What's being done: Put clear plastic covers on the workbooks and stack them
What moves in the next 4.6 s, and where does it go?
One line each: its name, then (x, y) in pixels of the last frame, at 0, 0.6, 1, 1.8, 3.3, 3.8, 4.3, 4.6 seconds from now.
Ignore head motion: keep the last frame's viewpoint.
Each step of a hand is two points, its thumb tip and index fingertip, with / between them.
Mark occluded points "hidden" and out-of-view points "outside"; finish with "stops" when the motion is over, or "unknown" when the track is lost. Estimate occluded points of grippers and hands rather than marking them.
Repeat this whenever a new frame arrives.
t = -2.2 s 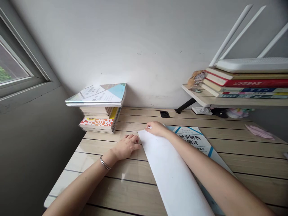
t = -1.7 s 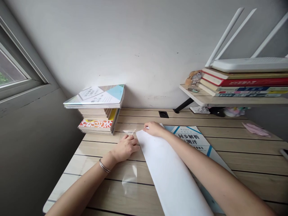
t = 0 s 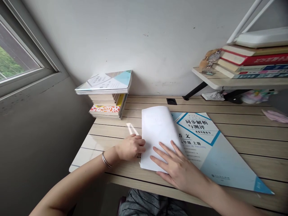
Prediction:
blue and white workbook: (181, 143) (181, 142) (181, 141) (179, 142) (173, 141) (172, 140) (172, 139) (174, 139)
left hand: (139, 152)/(138, 153) (140, 157)/(139, 159) (139, 156)/(139, 161) (142, 158)/(140, 162) (138, 127)/(143, 119) (134, 118)/(133, 114) (132, 113)/(134, 116) (135, 121)/(134, 123)
right hand: (157, 171)/(151, 158) (155, 173)/(147, 160) (158, 172)/(148, 160) (150, 172)/(142, 161) (147, 113)/(148, 115) (145, 110)/(145, 112) (147, 106)/(147, 108) (151, 102)/(151, 104)

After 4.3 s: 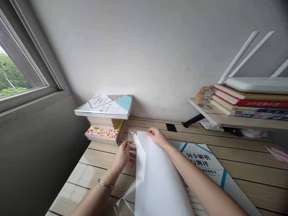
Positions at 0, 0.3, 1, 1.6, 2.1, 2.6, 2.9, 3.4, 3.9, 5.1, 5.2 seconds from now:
blue and white workbook: (176, 179) (179, 179) (190, 189) (189, 183) (186, 180) (184, 178) (186, 179) (184, 177) stops
clear plastic book cover: (132, 175) (130, 177) (135, 165) (141, 152) (141, 151) (141, 150) (141, 150) (141, 150) (141, 151) (140, 159) (140, 159)
left hand: (132, 140)/(133, 143) (135, 151)/(133, 152) (124, 157)/(133, 153) (148, 193)/(133, 164) (144, 188)/(132, 165) (144, 187)/(132, 167) (144, 188)/(132, 167) (145, 188)/(136, 166) (149, 191)/(145, 175) (159, 196)/(149, 190) (159, 196)/(149, 188)
right hand: (148, 132)/(148, 134) (152, 129)/(152, 131) outside/(155, 212) (161, 206)/(148, 187) (156, 202)/(143, 186) (155, 196)/(144, 181) (157, 197)/(145, 182) (162, 200)/(152, 185) (161, 203)/(150, 185) (169, 209)/(155, 191) (172, 211)/(158, 194)

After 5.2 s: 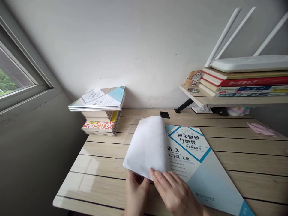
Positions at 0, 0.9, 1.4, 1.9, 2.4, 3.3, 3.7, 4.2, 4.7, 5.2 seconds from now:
blue and white workbook: (170, 155) (168, 154) (165, 156) (164, 157) (165, 158) (167, 158) (166, 158) (166, 159) (168, 159) (170, 159)
clear plastic book cover: (134, 144) (130, 148) (128, 148) (127, 155) (126, 155) (130, 156) (128, 156) (129, 156) (132, 157) (136, 159)
left hand: (151, 171)/(143, 167) (150, 181)/(143, 172) (122, 129)/(127, 129) (128, 120)/(129, 122) (129, 122)/(129, 124) (131, 123)/(132, 126) (131, 123)/(131, 126) (133, 125)/(130, 128) (132, 127)/(130, 127) (132, 134)/(136, 128)
right hand: (161, 181)/(149, 170) (152, 175)/(142, 164) (150, 117)/(148, 118) (143, 121)/(144, 123) (141, 124)/(141, 125) (141, 126)/(142, 126) (139, 127)/(140, 127) (139, 127)/(139, 127) (142, 128)/(143, 128) (146, 128)/(146, 128)

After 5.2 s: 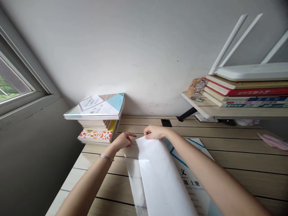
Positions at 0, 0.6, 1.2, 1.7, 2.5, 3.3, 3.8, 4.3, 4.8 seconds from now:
blue and white workbook: (175, 178) (177, 179) (178, 180) (178, 181) (181, 180) (181, 180) (180, 178) stops
clear plastic book cover: (135, 175) (138, 176) (139, 176) (141, 178) (142, 175) (141, 176) (144, 181) (142, 178) (142, 175)
left hand: (131, 145)/(136, 138) (132, 145)/(136, 140) (138, 140)/(136, 141) (136, 142)/(135, 143) (132, 146)/(136, 140) (133, 152)/(132, 140) (138, 147)/(134, 147) (137, 143)/(132, 140) (135, 144)/(134, 133)
right hand: (147, 139)/(147, 139) (146, 138)/(148, 138) (142, 139)/(143, 139) (140, 140)/(139, 141) (142, 137)/(142, 139) (142, 141)/(141, 141) (141, 137)/(140, 139) (143, 136)/(142, 138) (142, 139)/(142, 139)

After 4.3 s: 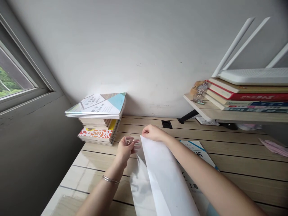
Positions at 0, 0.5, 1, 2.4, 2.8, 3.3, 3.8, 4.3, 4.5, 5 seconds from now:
blue and white workbook: (179, 179) (179, 179) (180, 178) (182, 179) (182, 181) (180, 181) (177, 182) (176, 182) (176, 183) (175, 194)
clear plastic book cover: (141, 178) (141, 174) (139, 170) (142, 171) (141, 171) (139, 173) (135, 174) (133, 173) (133, 173) (121, 185)
left hand: (137, 143)/(132, 139) (135, 144)/(134, 133) (125, 131)/(132, 129) (149, 138)/(150, 133) (127, 131)/(136, 131) (130, 135)/(135, 131) (129, 135)/(134, 131) (130, 135)/(135, 134) (131, 134)/(137, 134) (122, 172)/(125, 169)
right hand: (143, 136)/(143, 138) (143, 139)/(142, 139) (142, 134)/(143, 134) (144, 133)/(146, 132) (145, 132)/(145, 131) (144, 133)/(145, 132) (145, 133)/(145, 132) (146, 133)/(147, 131) (146, 133)/(148, 131) (161, 159)/(155, 157)

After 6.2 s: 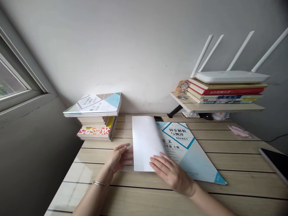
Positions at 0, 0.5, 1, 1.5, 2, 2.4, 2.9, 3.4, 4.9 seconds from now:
blue and white workbook: (165, 148) (162, 148) (165, 146) (167, 147) (165, 148) (165, 147) (165, 147) (166, 149) (160, 155)
clear plastic book cover: (129, 145) (126, 146) (131, 139) (131, 140) (129, 140) (130, 143) (130, 145) (131, 146) hidden
left hand: (128, 147)/(129, 144) (127, 149)/(129, 147) (132, 162)/(132, 146) (148, 166)/(142, 164) (151, 166)/(145, 166) (151, 167)/(147, 166) (153, 168)/(149, 168) (137, 170)/(136, 154) unknown
right hand: (159, 169)/(149, 164) (155, 172)/(144, 167) (154, 165)/(148, 162) (154, 169)/(148, 165) (155, 170)/(148, 165) (157, 171)/(150, 166) (159, 170)/(152, 166) (158, 170)/(153, 169) (141, 121)/(140, 122)

